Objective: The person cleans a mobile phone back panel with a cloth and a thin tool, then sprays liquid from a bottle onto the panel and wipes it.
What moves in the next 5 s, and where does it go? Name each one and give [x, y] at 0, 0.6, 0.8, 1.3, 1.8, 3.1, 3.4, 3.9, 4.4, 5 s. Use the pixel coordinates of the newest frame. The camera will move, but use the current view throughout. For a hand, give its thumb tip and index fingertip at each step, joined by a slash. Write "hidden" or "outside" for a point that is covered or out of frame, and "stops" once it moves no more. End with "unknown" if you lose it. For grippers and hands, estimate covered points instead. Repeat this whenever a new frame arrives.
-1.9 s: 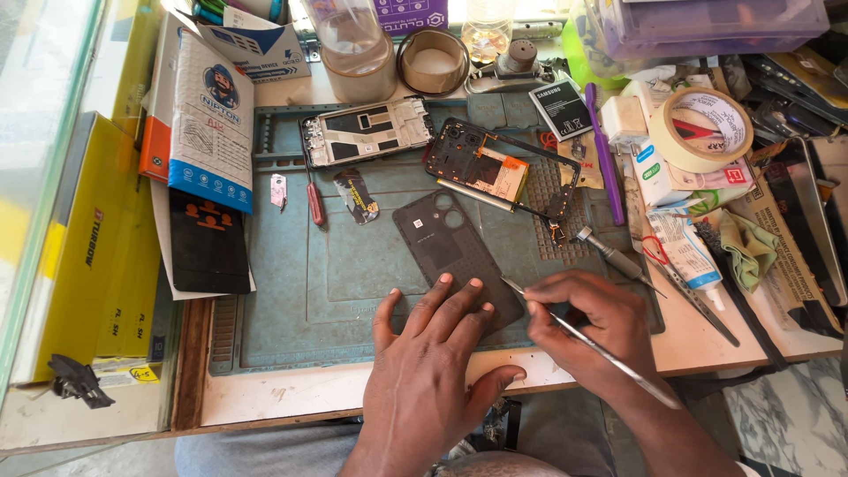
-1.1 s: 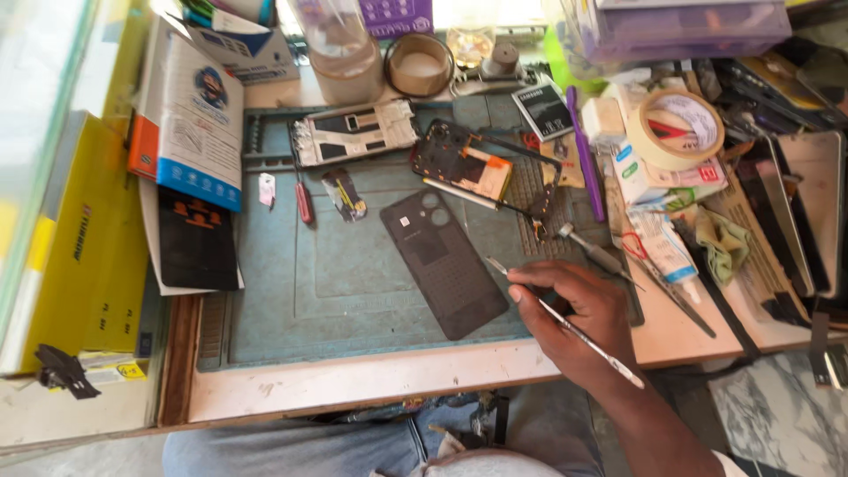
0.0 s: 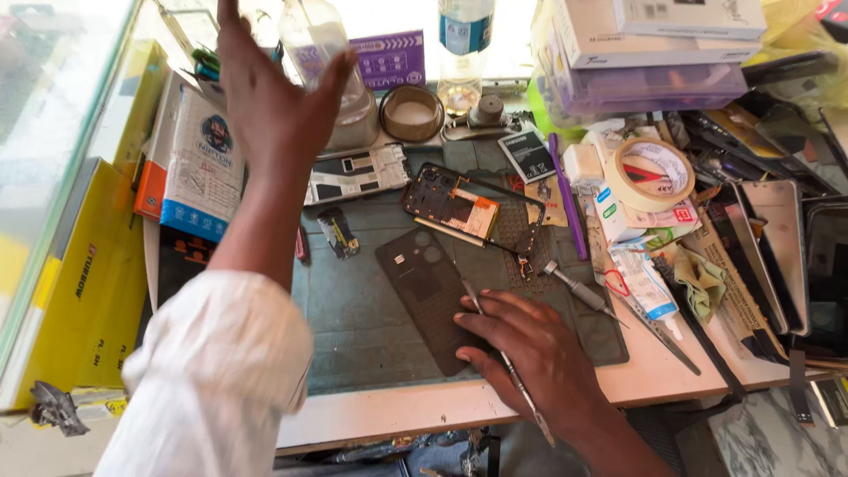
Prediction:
black phone back panel: [435, 299] [425, 305] [430, 304] [445, 310] [474, 310] [430, 295] [387, 298] [372, 288] [405, 312] [416, 317]
thin metal scraping tool: [507, 360] [502, 350] [498, 332] [491, 304] [484, 275] stops
clear spray bottle with white nozzle: [318, 60] [316, 31] [284, 2] [273, 334] [403, 384] [592, 334] [599, 337] [573, 362] [555, 416] [540, 419]
left hand: [348, 57]/outside [326, 10]/outside [291, 16]/outside [321, 307]/[249, 225] [432, 387]/[390, 269] [403, 344]/[345, 282] [337, 292]/[327, 265] [318, 331]/[300, 326] [350, 365]/[324, 365] [366, 362]/[340, 362]
right hand: [465, 356]/[465, 319] [465, 353]/[463, 314] [459, 349]/[473, 300] [494, 311]/[500, 295] [484, 384]/[540, 245] [548, 376]/[613, 284] [551, 373]/[626, 277] [584, 377]/[657, 223] [608, 391]/[546, 232] [521, 381]/[514, 266]

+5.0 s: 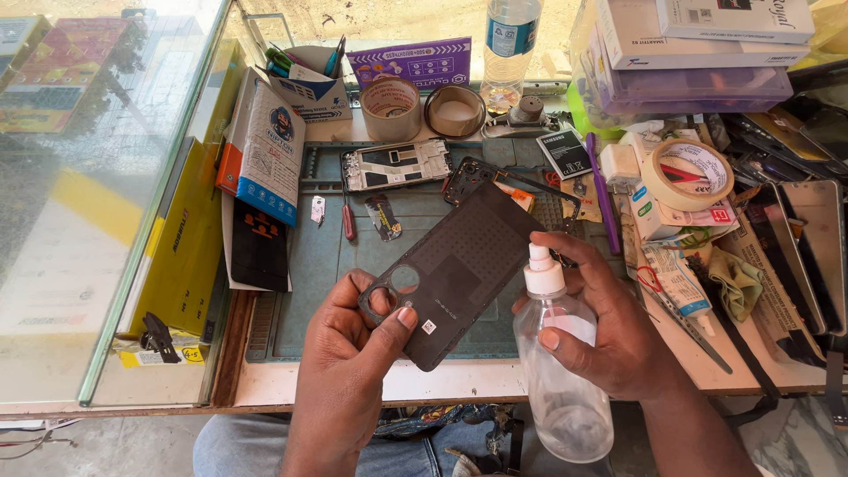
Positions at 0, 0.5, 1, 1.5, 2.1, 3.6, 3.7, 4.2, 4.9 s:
black phone back panel: [453, 274] [464, 272] [468, 269] [470, 264] [466, 264] [445, 238] [444, 246] [446, 248] [440, 243]
clear spray bottle with white nozzle: [560, 360] [558, 380] [541, 394] [519, 410] [495, 424] [503, 413] [509, 407] [560, 398] [504, 433]
left hand: [408, 310]/[385, 309] [418, 308]/[394, 306] [424, 302]/[402, 303] [429, 297]/[406, 296] [428, 297]/[408, 297] [447, 299]/[464, 305] [452, 300]/[468, 308] [439, 294]/[461, 306] [427, 293]/[452, 289]
right hand: [545, 339]/[543, 240] [540, 362]/[528, 264] [526, 381]/[506, 284] [503, 409]/[476, 306] [487, 439]/[454, 334] [483, 410]/[474, 310] [490, 408]/[480, 305] [544, 406]/[525, 287] [490, 453]/[469, 320]

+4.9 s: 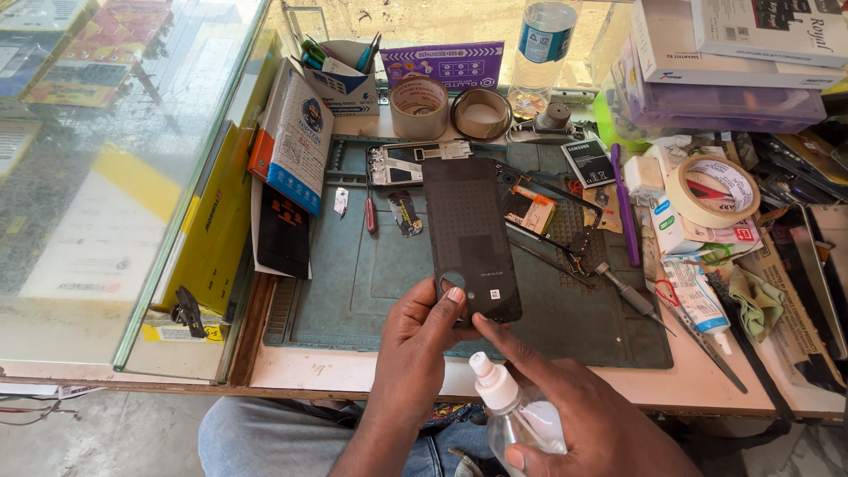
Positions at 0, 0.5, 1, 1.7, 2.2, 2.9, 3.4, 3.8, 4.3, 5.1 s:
black phone back panel: [470, 241] [479, 255] [538, 268] [537, 311] [461, 329] [454, 386] [454, 388] [452, 390] [450, 388] [445, 378]
clear spray bottle with white nozzle: [526, 435] [570, 418] [541, 435] [553, 399] [638, 401] [582, 435] [582, 429] [580, 427] [573, 443] [564, 457]
left hand: [455, 289]/[480, 288] [459, 296]/[483, 301] [479, 306]/[473, 301] [471, 308]/[471, 283] [434, 243]/[448, 236] [487, 287]/[496, 287] [488, 289]/[497, 290] [490, 292]/[499, 292] [488, 289]/[497, 290] [476, 283]/[488, 285]
right hand: [512, 454]/[495, 320] [550, 431]/[522, 308] [539, 453]/[505, 334] [512, 383]/[492, 272] [599, 403]/[551, 300] [567, 452]/[501, 364] [568, 440]/[506, 352] [565, 433]/[507, 343] [564, 461]/[495, 371] outside/[488, 385]

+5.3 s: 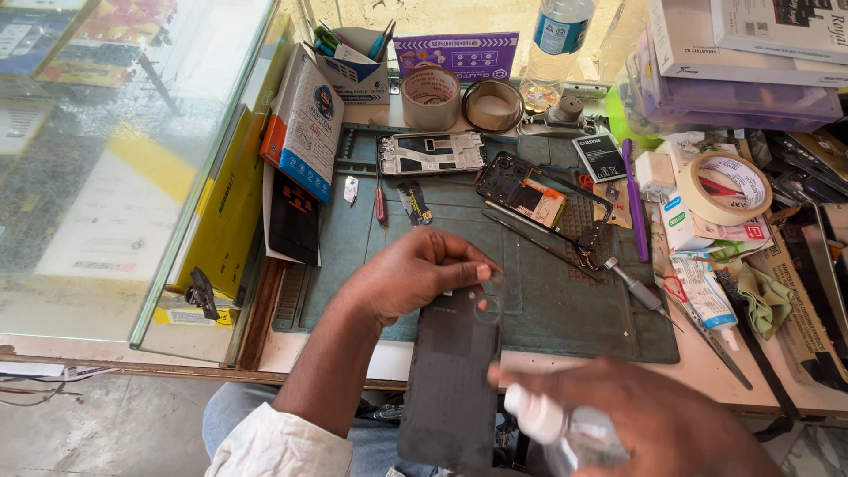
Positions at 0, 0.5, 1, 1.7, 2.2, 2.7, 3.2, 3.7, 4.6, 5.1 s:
black phone back panel: [452, 374] [455, 357] [456, 397] [459, 392] [472, 314] [476, 292] [500, 256] [514, 267] [490, 303] [490, 298]
clear spray bottle with white nozzle: [583, 445] [581, 455] [588, 406] [580, 437] [570, 462] [558, 430] [558, 398] [539, 408] [541, 195] [400, 28]
left hand: [485, 272]/[495, 273] [481, 264]/[492, 267] [504, 303]/[514, 312] [497, 284]/[509, 290] [449, 220]/[461, 221] [432, 207]/[444, 205] [420, 249]/[415, 235] [435, 261]/[429, 247] [437, 281]/[429, 252] [439, 278]/[420, 243]
right hand: [579, 470]/[509, 377] outside/[505, 382] [564, 399]/[520, 307] [575, 451]/[503, 339] outside/[523, 384] [550, 444]/[521, 349] [544, 374]/[550, 282] [516, 380]/[519, 296] [532, 213]/[588, 83] [377, 29]/outside

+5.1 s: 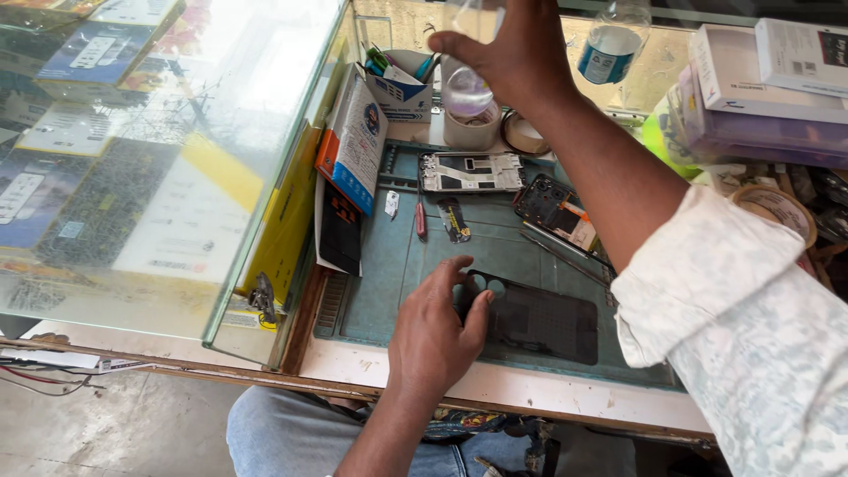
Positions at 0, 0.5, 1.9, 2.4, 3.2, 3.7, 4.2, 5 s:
thin metal scraping tool: [570, 265] [570, 265] [579, 270] [664, 342] [636, 348] [622, 330] [623, 344] [610, 361]
clear spray bottle with white nozzle: [469, 53] [480, 73] [490, 83] stops
left hand: [486, 295]/[467, 259] [486, 294]/[466, 258] [481, 299]/[478, 281] [504, 313]/[491, 292] [576, 407]/[552, 334] [573, 397]/[544, 333] [570, 390]/[546, 333] [568, 387]/[547, 330]
right hand: [439, 52]/outside [458, 67]/[495, 0] [598, 288]/[612, 285] [640, 336]/[643, 321] [641, 350]/[616, 340] [627, 336]/[609, 317] [631, 341]/[620, 349] [614, 364]/[596, 361]

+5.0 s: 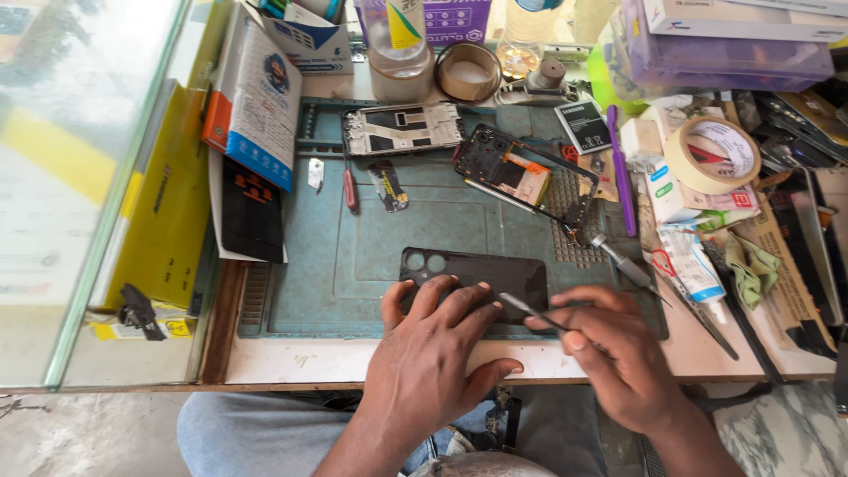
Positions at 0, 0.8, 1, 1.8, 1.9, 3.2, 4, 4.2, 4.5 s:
black phone back panel: [474, 286] [474, 286] [474, 286] [474, 286] [474, 286] [480, 286] [475, 256] stops
thin metal scraping tool: [558, 327] [490, 271] [513, 277] [575, 287] [565, 328] [632, 329] [579, 364] stops
left hand: [514, 365]/[490, 304] [514, 368]/[490, 310] [512, 368]/[489, 312] [515, 370]/[489, 302] [514, 368]/[489, 302] [424, 294]/[433, 224] [455, 285]/[418, 229] stops
right hand: [560, 333]/[544, 329] [508, 282]/[483, 254] [514, 285]/[486, 254] [577, 303]/[572, 320] [578, 334]/[571, 347] [594, 325]/[577, 301] [536, 345]/[528, 325] stops

